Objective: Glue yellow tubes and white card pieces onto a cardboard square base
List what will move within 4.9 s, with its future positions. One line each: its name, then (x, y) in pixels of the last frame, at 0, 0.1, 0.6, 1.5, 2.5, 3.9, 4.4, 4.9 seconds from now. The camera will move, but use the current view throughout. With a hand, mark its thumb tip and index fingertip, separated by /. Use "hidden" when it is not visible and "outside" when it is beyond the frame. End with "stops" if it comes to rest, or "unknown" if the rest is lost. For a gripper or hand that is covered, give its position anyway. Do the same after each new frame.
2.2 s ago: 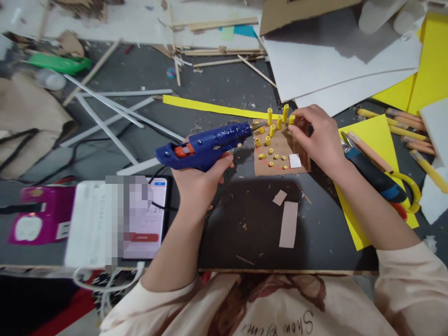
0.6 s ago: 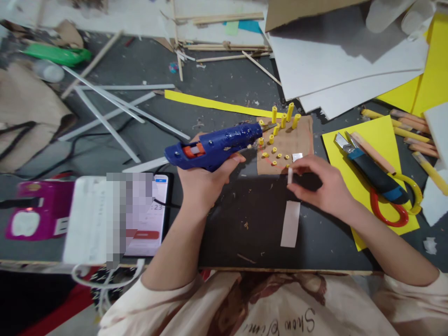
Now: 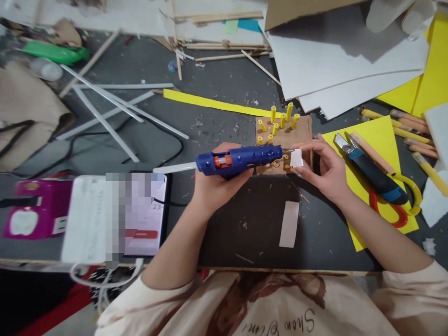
blue hot glue gun: (239, 160) (241, 160) (242, 161) (242, 159) (245, 161) (236, 153) (229, 149) (231, 149)
small white card piece: (297, 158) (297, 158) (295, 159) (297, 157) (299, 152) (306, 150) (297, 160) (295, 160)
left hand: (253, 167)/(246, 161) (252, 168)/(246, 159) (251, 167)/(248, 159) (249, 166)/(247, 160) (254, 170)/(246, 170) (246, 163)/(236, 161) (241, 160)/(232, 152) (240, 160)/(235, 146)
right hand: (294, 166)/(298, 154) (294, 167)/(297, 153) (291, 169)/(295, 154) (295, 167)/(298, 151) (297, 161)/(300, 147) (304, 161)/(308, 146) (301, 167)/(297, 157) (300, 166)/(292, 157)

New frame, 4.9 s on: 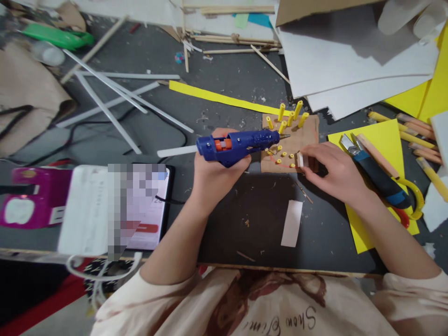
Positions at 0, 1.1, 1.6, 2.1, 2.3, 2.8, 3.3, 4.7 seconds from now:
blue hot glue gun: (237, 146) (238, 146) (236, 145) (234, 145) (235, 145) (237, 145) (234, 145) (198, 114)
left hand: (244, 157)/(240, 142) (246, 157)/(243, 141) (245, 156)/(239, 142) (243, 157)/(238, 141) (243, 157)/(238, 142) (245, 157)/(240, 143) (242, 156)/(239, 141) (221, 130)/(193, 115)

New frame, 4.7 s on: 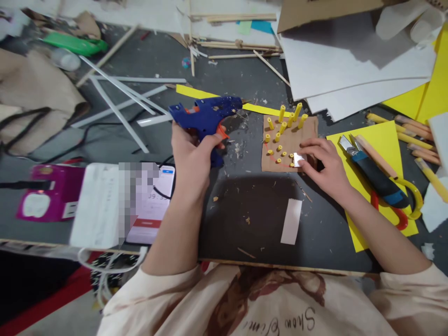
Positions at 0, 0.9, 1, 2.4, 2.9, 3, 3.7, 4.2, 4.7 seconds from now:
blue hot glue gun: (203, 116) (208, 114) (209, 115) (216, 114) stops
white card strip: (292, 221) (292, 221) (292, 221) (292, 221) (281, 206) (280, 199) (293, 197) stops
blue and black utility knife: (376, 175) (376, 175) (376, 175) (376, 175) (363, 174) (334, 203) (344, 195) (332, 193) (331, 190)
left hand: (224, 130)/(198, 116) (227, 134)/(201, 116) (222, 132)/(201, 115) (296, 196)/(313, 175) (280, 226)/(293, 208) (276, 219)/(286, 201) (290, 217)/(296, 208) (293, 216)/(299, 207) (293, 217)/(300, 208)
right hand: (300, 160)/(297, 157) (299, 159)/(295, 150) (299, 159)/(295, 150) (333, 167)/(329, 151) (351, 186)/(357, 176) (325, 205)/(319, 205) (341, 202)/(329, 193) (327, 195)/(321, 190) (325, 190)/(324, 186)

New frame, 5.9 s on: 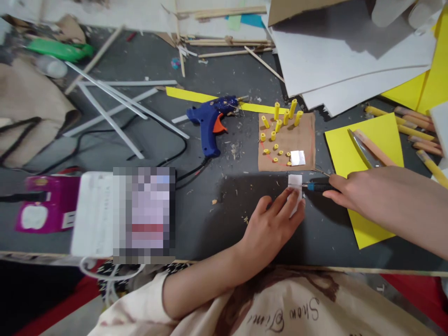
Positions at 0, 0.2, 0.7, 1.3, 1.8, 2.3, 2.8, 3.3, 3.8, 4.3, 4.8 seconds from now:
blue hot glue gun: (209, 115) (209, 115) (209, 115) (209, 115) (209, 115) (209, 115) (209, 115) (211, 115) (190, 92) (192, 113) (198, 114)
white card strip: (295, 195) (295, 195) (295, 195) (295, 191) (299, 193) (303, 200) (299, 200) stops
small white card square: hidden hidden hidden hidden hidden (299, 186) (314, 171) (329, 155) (322, 158) (322, 148) (259, 109)
long yellow paper strip: (208, 98) (208, 98) (208, 98) (208, 98) (208, 98) (208, 98) (208, 98) (208, 98) (238, 45) (159, 77) (201, 87)
left hand: (294, 212)/(302, 204) (295, 213)/(302, 204) (294, 213)/(302, 204) (297, 213)/(303, 202) (299, 216)/(304, 212) (298, 216)/(306, 212) (247, 154)/(252, 156) (221, 136)/(202, 120) (209, 118)/(170, 113) (216, 130)/(211, 125) (217, 135)/(217, 139)

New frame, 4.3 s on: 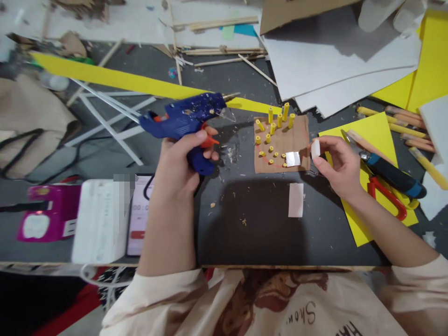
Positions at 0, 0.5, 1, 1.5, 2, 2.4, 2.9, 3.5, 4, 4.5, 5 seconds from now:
blue hot glue gun: (188, 119) (193, 120) (188, 118) (227, 151) (241, 158) (246, 160) (245, 158) (246, 164) (250, 166) (251, 166) (241, 155)
small white card square: (316, 148) (253, 113) (283, 134) (313, 154) (300, 160) (299, 162) (302, 159) (303, 154) (303, 155) (305, 153) (310, 149)
long yellow paper strip: (154, 87) (195, 95) (216, 52) stops
left hand: (211, 135)/(206, 130) (212, 140)/(212, 143) (209, 147)/(217, 140) (239, 172)/(240, 171) (254, 174)/(250, 179) (255, 174)/(250, 179) (252, 173)/(246, 178) (258, 178)/(255, 182) (259, 179)/(252, 186) (257, 178)/(248, 184) (254, 166)/(249, 169)
right hand: (313, 156)/(312, 142) (249, 111)/(253, 119) outside (309, 166)/(310, 150) (299, 170)/(296, 152) (298, 171)/(293, 153) (300, 169)/(297, 151) (300, 165)/(300, 149) (300, 166)/(299, 151) (302, 163)/(302, 148) (306, 159)/(306, 144)

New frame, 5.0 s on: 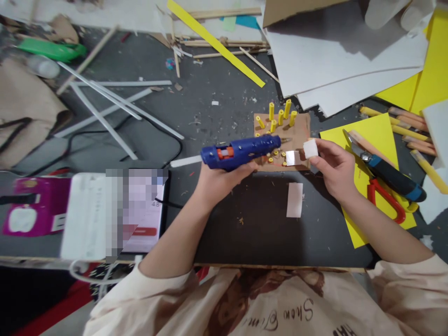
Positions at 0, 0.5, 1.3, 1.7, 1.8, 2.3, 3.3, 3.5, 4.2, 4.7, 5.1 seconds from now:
blue hot glue gun: (239, 152) (220, 139) stops
small white card square: (311, 148) (292, 156) (286, 158) stops
left hand: (253, 164)/(248, 167) (239, 151)/(239, 157) stops
right hand: (307, 159)/(306, 144) (294, 162)/(291, 151) (291, 162)/(290, 160) (289, 163)/(289, 160) (288, 162)/(289, 160) (290, 164)/(285, 142) (289, 159)/(285, 155) (288, 159)/(285, 155) (286, 160)/(284, 156) (299, 149)/(292, 149) (284, 165)/(280, 155)

